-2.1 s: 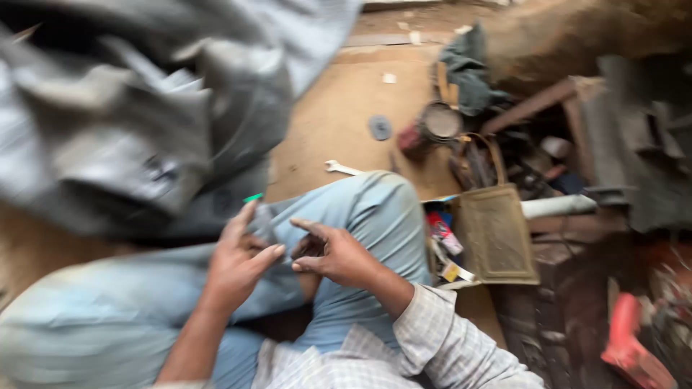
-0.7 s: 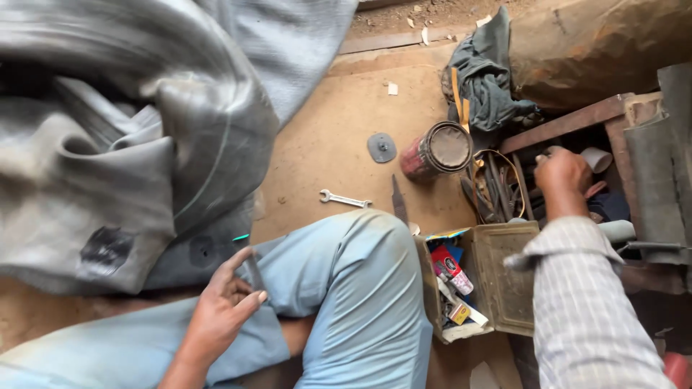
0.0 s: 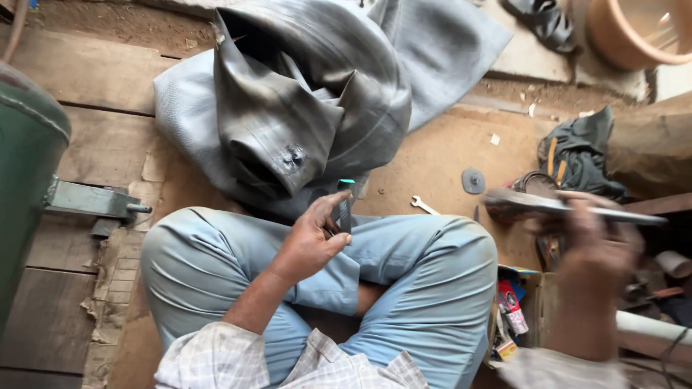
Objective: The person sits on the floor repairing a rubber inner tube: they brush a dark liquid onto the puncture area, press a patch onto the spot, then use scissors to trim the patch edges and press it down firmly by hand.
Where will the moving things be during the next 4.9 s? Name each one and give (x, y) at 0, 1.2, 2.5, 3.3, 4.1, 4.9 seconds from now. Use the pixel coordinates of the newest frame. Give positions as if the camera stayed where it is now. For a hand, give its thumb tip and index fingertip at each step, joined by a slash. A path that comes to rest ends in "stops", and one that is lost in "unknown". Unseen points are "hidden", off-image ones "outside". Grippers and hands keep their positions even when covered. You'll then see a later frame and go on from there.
black rubber strip with green backing: (345, 207) (383, 104) (378, 105) (377, 103) (382, 111) (390, 107)
dark-handled paintbrush: (562, 207) (407, 130) (390, 148) (418, 146) (415, 115) hidden
grey rubber inner tube: (308, 97) (300, 87) (297, 92) (296, 88) (301, 89) (305, 90)
left hand: (349, 238)/(350, 192) (357, 158)/(382, 108) (362, 133)/(379, 109) (357, 142)/(379, 109) (352, 136)/(377, 103) (364, 131)/(397, 114)
right hand: (577, 203)/(564, 200) (406, 130)/(407, 124) (391, 149)/(391, 141) (416, 145)/(416, 141) (412, 116)/(411, 111) (594, 203)/(602, 207)

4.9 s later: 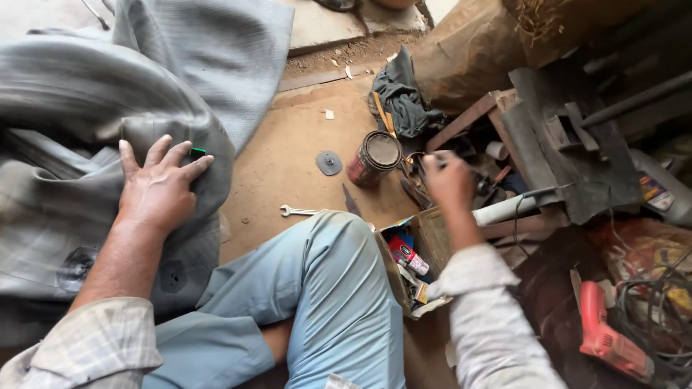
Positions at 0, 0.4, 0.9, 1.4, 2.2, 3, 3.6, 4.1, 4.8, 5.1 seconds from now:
black rubber strip with green backing: (198, 155) (191, 163) (222, 301) (194, 310) (201, 336) (205, 335) (207, 335) (212, 333) (212, 341) (210, 341)
grey rubber inner tube: (97, 168) (62, 178) (91, 180) stops
left hand: (182, 193)/(212, 157) (187, 199)/(189, 165) (192, 324)/(195, 300) (170, 331)/(161, 294) (184, 331)/(192, 326) (180, 328)/(189, 343) (168, 320)/(184, 343) (202, 335)/(208, 330) stops
right hand: (427, 156)/(434, 156) (385, 169)/(393, 156) (226, 287)/(218, 270) (228, 319)/(215, 305) (208, 329)/(195, 316) (220, 313)/(213, 305) (222, 314)/(215, 306) (217, 314)/(213, 308) (214, 316)/(205, 310) (213, 317)/(207, 309)

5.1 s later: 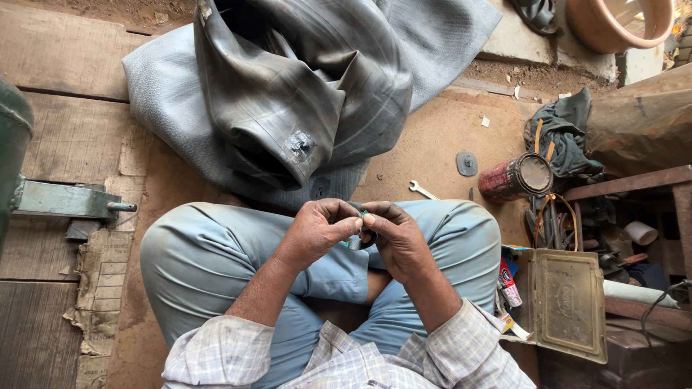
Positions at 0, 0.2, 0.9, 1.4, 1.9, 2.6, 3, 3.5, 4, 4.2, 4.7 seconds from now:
black rubber strip with green backing: (360, 232) (358, 231) (357, 227) (354, 213) (355, 218) (357, 224) (347, 193) (351, 202) (344, 196) (340, 194) (336, 192)
left hand: (359, 223)/(361, 223) (358, 223)/(360, 223) (355, 223)/(358, 222) (350, 214)/(351, 216) (354, 218)/(349, 218) (358, 216)/(356, 221) (338, 194)/(338, 202) (342, 198)/(342, 203) (321, 184)/(326, 189) (323, 185)/(328, 192) (322, 189)/(330, 195)
right hand: (371, 216)/(365, 209) (369, 218)/(364, 210) (370, 215)/(371, 204) (358, 220)/(357, 213) (359, 219)/(359, 217) (365, 218)/(364, 218) (386, 214)/(383, 216) (358, 204)/(357, 201) (371, 205)/(369, 204) (379, 206)/(383, 190) (349, 200)/(353, 191)

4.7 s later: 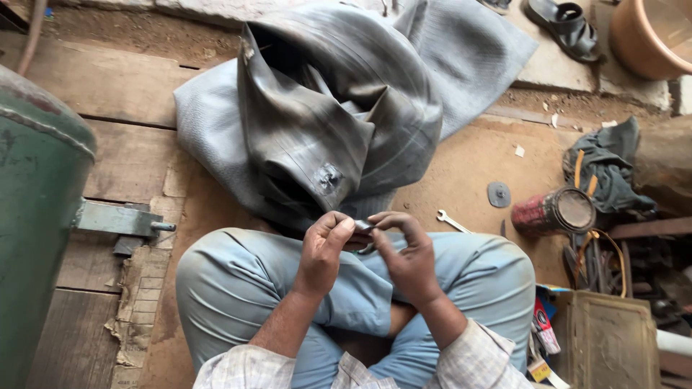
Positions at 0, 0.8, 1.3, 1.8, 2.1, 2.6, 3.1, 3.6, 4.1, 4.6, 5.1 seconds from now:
black rubber strip with green backing: (362, 227) (398, 213) (392, 216) (388, 219) (395, 222) (408, 231) (394, 219) (377, 230) (360, 321) stops
grey rubber inner tube: (337, 108) (335, 97) (336, 99) (336, 112) (332, 123) (328, 125) (328, 119) (330, 117) (339, 117) (365, 120) (299, 140)
left hand: (349, 224)/(357, 229) (296, 182)/(310, 181) (290, 180)/(305, 190) (289, 183)/(311, 177) (279, 197)/(306, 189) (287, 210)/(311, 203) (289, 206)/(313, 203) (306, 207)/(324, 201) (302, 201)/(317, 197) (298, 195)/(300, 176) (214, 194)/(224, 206)
right hand: (374, 235)/(379, 227) (398, 192)/(396, 185) (388, 197)/(386, 190) (379, 209)/(377, 201) (388, 208)/(386, 200) (399, 214)/(397, 203) (385, 214)/(384, 198) (384, 230)/(386, 223) (430, 247)/(430, 242) (631, 250)/(632, 248) (619, 234)/(620, 228)

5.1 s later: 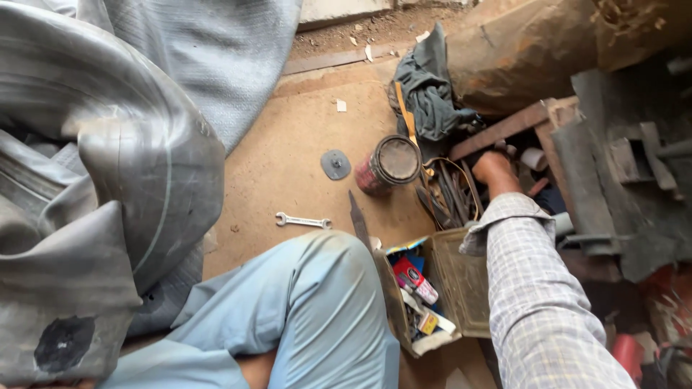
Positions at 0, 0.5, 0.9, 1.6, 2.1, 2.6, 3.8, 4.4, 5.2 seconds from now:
dark-handled paintbrush: hidden hidden (455, 157) (219, 314) (108, 367) (106, 375) (64, 381) (122, 377) outside
grey rubber inner tube: (97, 194) (58, 204) outside outside outside outside outside outside outside
right hand: (472, 152)/(472, 145) (498, 156)/(506, 142) (439, 170)/(442, 163) (209, 319)/(205, 308) (95, 377)/(100, 349) outside/(92, 362) outside/(52, 375) (87, 384)/(92, 366) outside

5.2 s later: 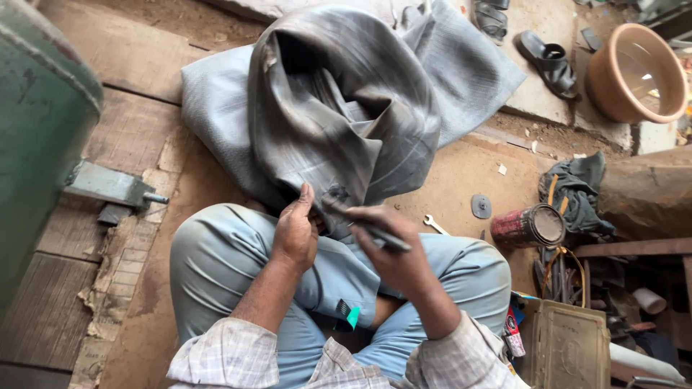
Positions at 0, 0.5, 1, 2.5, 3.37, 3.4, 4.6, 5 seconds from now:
dark-handled paintbrush: (365, 224) (362, 221) (381, 215) (375, 218) (377, 204) (382, 200) (378, 211) (387, 211)
right hand: (357, 225)/(357, 206) (359, 226)/(356, 208) (364, 226)/(361, 206) (372, 212)/(373, 201) (366, 204)/(368, 192) (368, 203)/(370, 191) (375, 216)/(378, 203) (377, 215)/(379, 204)

